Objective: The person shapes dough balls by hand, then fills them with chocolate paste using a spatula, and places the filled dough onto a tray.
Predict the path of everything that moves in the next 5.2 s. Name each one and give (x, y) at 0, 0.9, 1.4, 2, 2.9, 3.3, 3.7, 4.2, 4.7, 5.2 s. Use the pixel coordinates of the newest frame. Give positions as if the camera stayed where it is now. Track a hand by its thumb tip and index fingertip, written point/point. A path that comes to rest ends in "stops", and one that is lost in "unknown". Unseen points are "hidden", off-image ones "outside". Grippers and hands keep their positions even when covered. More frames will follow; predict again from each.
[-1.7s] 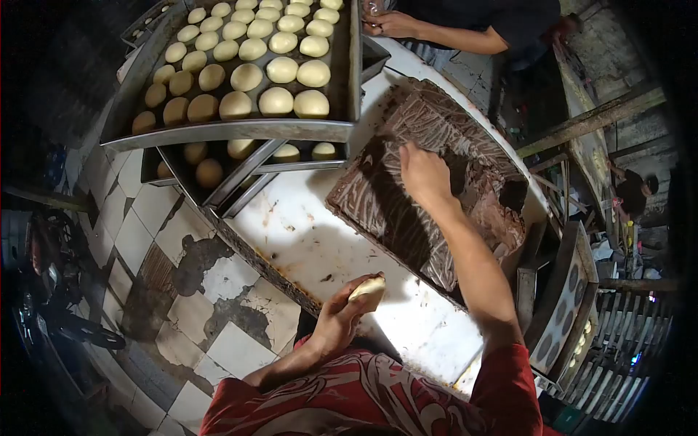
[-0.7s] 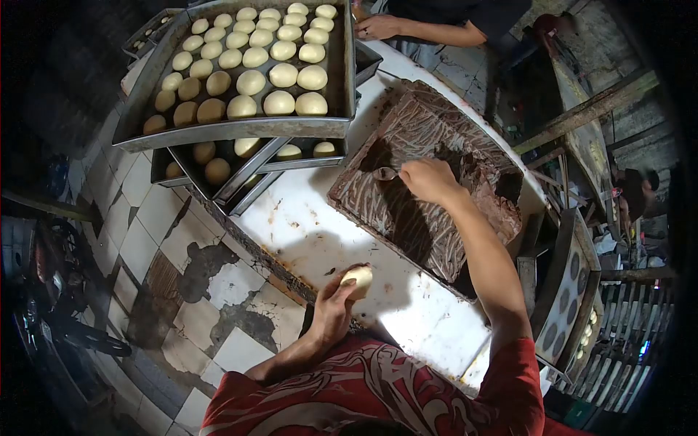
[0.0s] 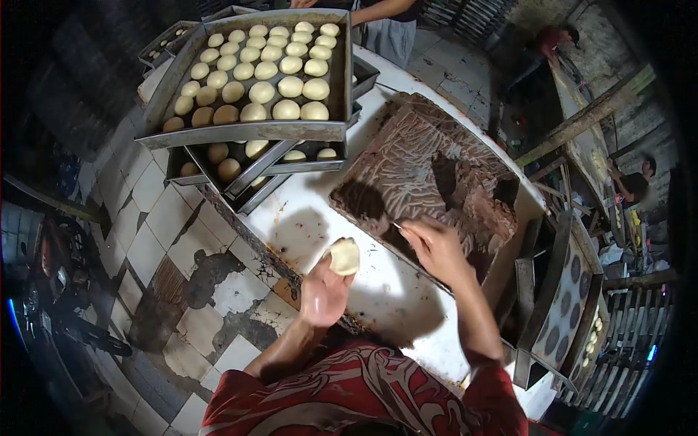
metal spoon: (395, 226) (461, 310) (457, 316) stops
pale dough ball: (344, 257) (413, 353) (424, 396) (511, 394) (520, 392) (530, 409) (541, 328) stops
pale dough ball: hidden hidden (586, 364) (586, 364) (586, 364) (586, 364) (586, 364) (588, 358) (606, 379) (424, 430)
left hand: (331, 256)/(347, 245) (423, 381)/(439, 350) (430, 413)/(443, 405) (523, 406)/(523, 401) (508, 407)/(513, 397) (493, 392)/(498, 384) (503, 400)/(508, 392) (525, 414)/(521, 408) (499, 434)/(499, 423) (428, 433)/(433, 425)
right hand: (404, 233)/(402, 227) (459, 349)/(463, 341) (432, 428)/(437, 424) (504, 426)/(508, 420) (522, 395)/(525, 392) (540, 409)/(541, 400) (585, 350)/(590, 338) (584, 360)/(586, 357) (607, 375)/(606, 372) outside

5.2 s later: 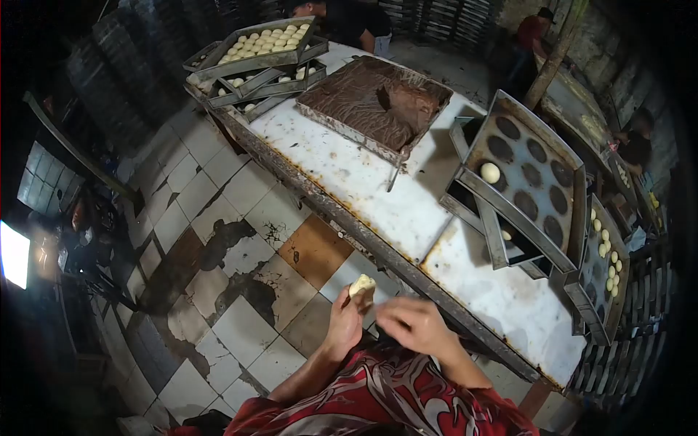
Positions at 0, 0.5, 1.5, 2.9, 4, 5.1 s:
metal spoon: (395, 175) (395, 175) (346, 96) (399, 163) (399, 172) (399, 172)
pale dough ball: (361, 289) (357, 227) (292, 135) (328, 167) (522, 313) (549, 292)
left hand: (365, 293)/(373, 284) (356, 221)/(356, 215) (283, 122)/(294, 126) (327, 160)/(332, 149) (536, 309)/(536, 306) (469, 284)/(477, 265)
right hand: (384, 325)/(381, 315) (398, 173)/(399, 174) (343, 90)/(345, 91) (392, 172)/(391, 161) (522, 340)/(529, 328) (550, 289)/(550, 282)

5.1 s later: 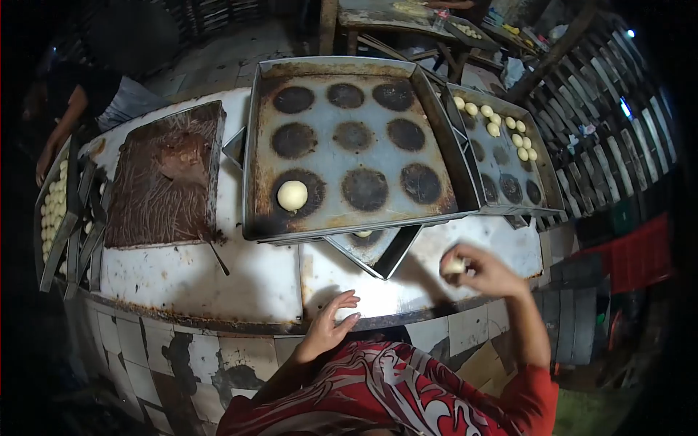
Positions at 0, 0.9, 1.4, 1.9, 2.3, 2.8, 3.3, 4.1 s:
metal spoon: (217, 256) (217, 256) (217, 256) (217, 256) (127, 251) (120, 193) (117, 250) (219, 256)
pale dough ball: (455, 265) (361, 186) stops
pale dough ball: (471, 109) (474, 105) (331, 352) (244, 379) (175, 299) (117, 293) (100, 255) (202, 349)
left hand: (358, 317)/(352, 292) (420, 302)/(406, 295) (329, 355)/(328, 338) (244, 387)/(237, 373) (165, 311)/(164, 292) (104, 295)/(113, 286) (84, 263)/(91, 247) (185, 359)/(181, 324)
right hand: (452, 282)/(448, 268) (471, 99)/(470, 99) (383, 404)/(366, 400) (211, 256)/(217, 247) (134, 254)/(138, 251) (122, 197)/(127, 195) (118, 254)/(113, 249) (187, 335)/(192, 338)

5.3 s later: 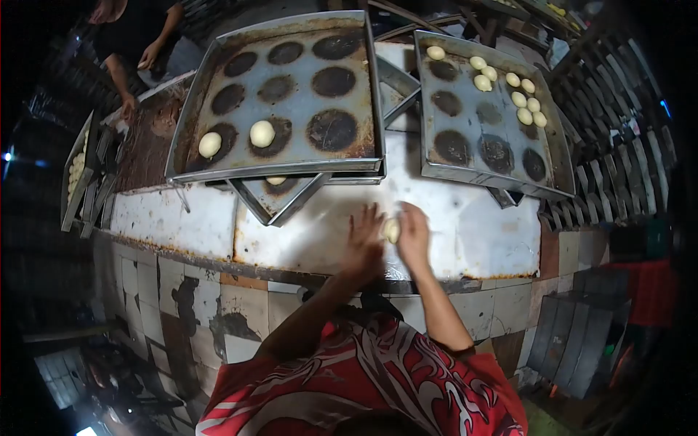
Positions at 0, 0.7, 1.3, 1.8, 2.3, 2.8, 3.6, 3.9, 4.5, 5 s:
metal spoon: (183, 198) (183, 198) (183, 198) (183, 198) (183, 198) (151, 210) (124, 166) (114, 193) (175, 187) (182, 200)
pale dough ball: (390, 230) (367, 280) (321, 131) stops
pale dough ball: (482, 83) (482, 83) (476, 75) (408, 112) (209, 316) (180, 252) (131, 224) (122, 206) (138, 233) (192, 274)
left hand: (381, 239)/(384, 217) (263, 272)/(269, 252) (293, 271)/(297, 254) (307, 281)/(324, 256) (176, 325)/(181, 311) (162, 252)/(160, 245) (106, 223)/(114, 216) (98, 210)/(103, 199) (112, 237)/(121, 218) (167, 278)/(174, 262)
right hand: (404, 216)/(404, 207) (351, 272)/(353, 259) (452, 58)/(462, 66) (390, 115)/(399, 90) (165, 298)/(164, 290) (149, 209)/(151, 208) (121, 164)/(125, 163) (112, 192)/(108, 188) (178, 202)/(170, 191) (169, 296)/(160, 286)

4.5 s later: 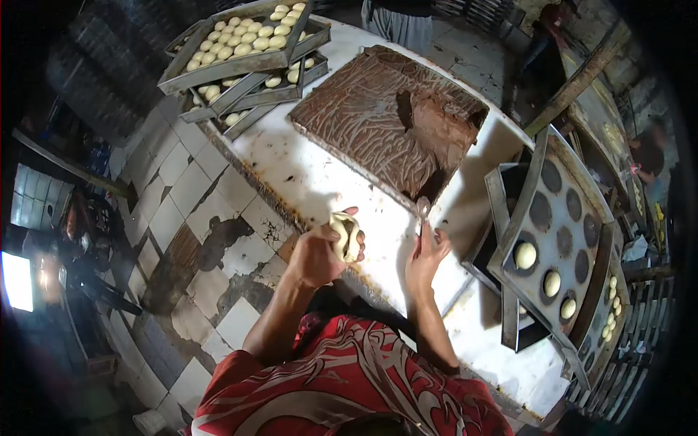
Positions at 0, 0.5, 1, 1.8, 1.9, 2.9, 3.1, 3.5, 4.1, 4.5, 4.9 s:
metal spoon: (422, 218) (420, 239) (420, 239) (420, 239) (420, 239) (420, 239) (420, 239) (420, 239) (420, 239) (375, 186) (353, 78)
pale dough ball: (346, 237) (383, 333) (494, 374) (538, 363) (528, 356) (570, 243) stops
pale dough ball: (607, 264) (607, 264) (607, 264) (607, 264) (607, 264) (607, 264) (605, 257) (577, 356) (369, 356) (390, 263) (321, 194)
left hand: (334, 237)/(356, 212) (376, 332)/(387, 313) (502, 380)/(506, 371) (493, 377)/(499, 368) (503, 378)/(509, 368) (513, 375)/(511, 368) (523, 382)/(515, 372) (504, 400)/(514, 378) (357, 353)/(372, 343) (392, 271)/(392, 247) (316, 204)/(325, 184)
right hand: (423, 243)/(426, 226) (379, 361)/(383, 353) (493, 399)/(502, 392) (542, 363)/(540, 365) (537, 356)/(530, 361) (618, 261)/(617, 262) (605, 252)/(605, 258) (567, 371)/(577, 364) (425, 269)/(432, 266) (381, 193)/(380, 193) (354, 80)/(360, 83)

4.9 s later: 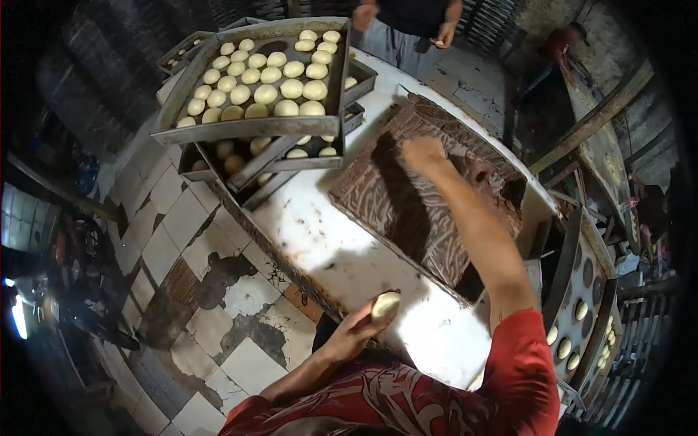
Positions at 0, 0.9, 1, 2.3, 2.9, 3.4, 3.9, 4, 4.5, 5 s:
metal spoon: (404, 146) (421, 285) (440, 297) (459, 319) stops
pale dough ball: (385, 306) (406, 290) (410, 301) (512, 412) (509, 409) (518, 415) (590, 325) stops
pale dough ball: (608, 330) (608, 330) (608, 330) (608, 330) (608, 330) (608, 330) (608, 330) (608, 330) (606, 328) (554, 420)
left hand: (386, 326)/(390, 297) (388, 291)/(413, 281) (397, 319)/(417, 298) (523, 421)/(524, 417) (515, 420)/(526, 407) (500, 420)/(514, 396) (512, 428)/(528, 406) (513, 429)/(522, 411) (534, 426)/(529, 410) outside/(522, 428)
right hand: (409, 154)/(412, 155) (426, 294)/(430, 288) (443, 308)/(447, 302) (514, 432)/(523, 424) (514, 413)/(517, 410) (524, 415)/(527, 410) (607, 327)/(604, 328) (623, 324)/(620, 323) (603, 329)/(607, 329) (550, 431)/(559, 424)

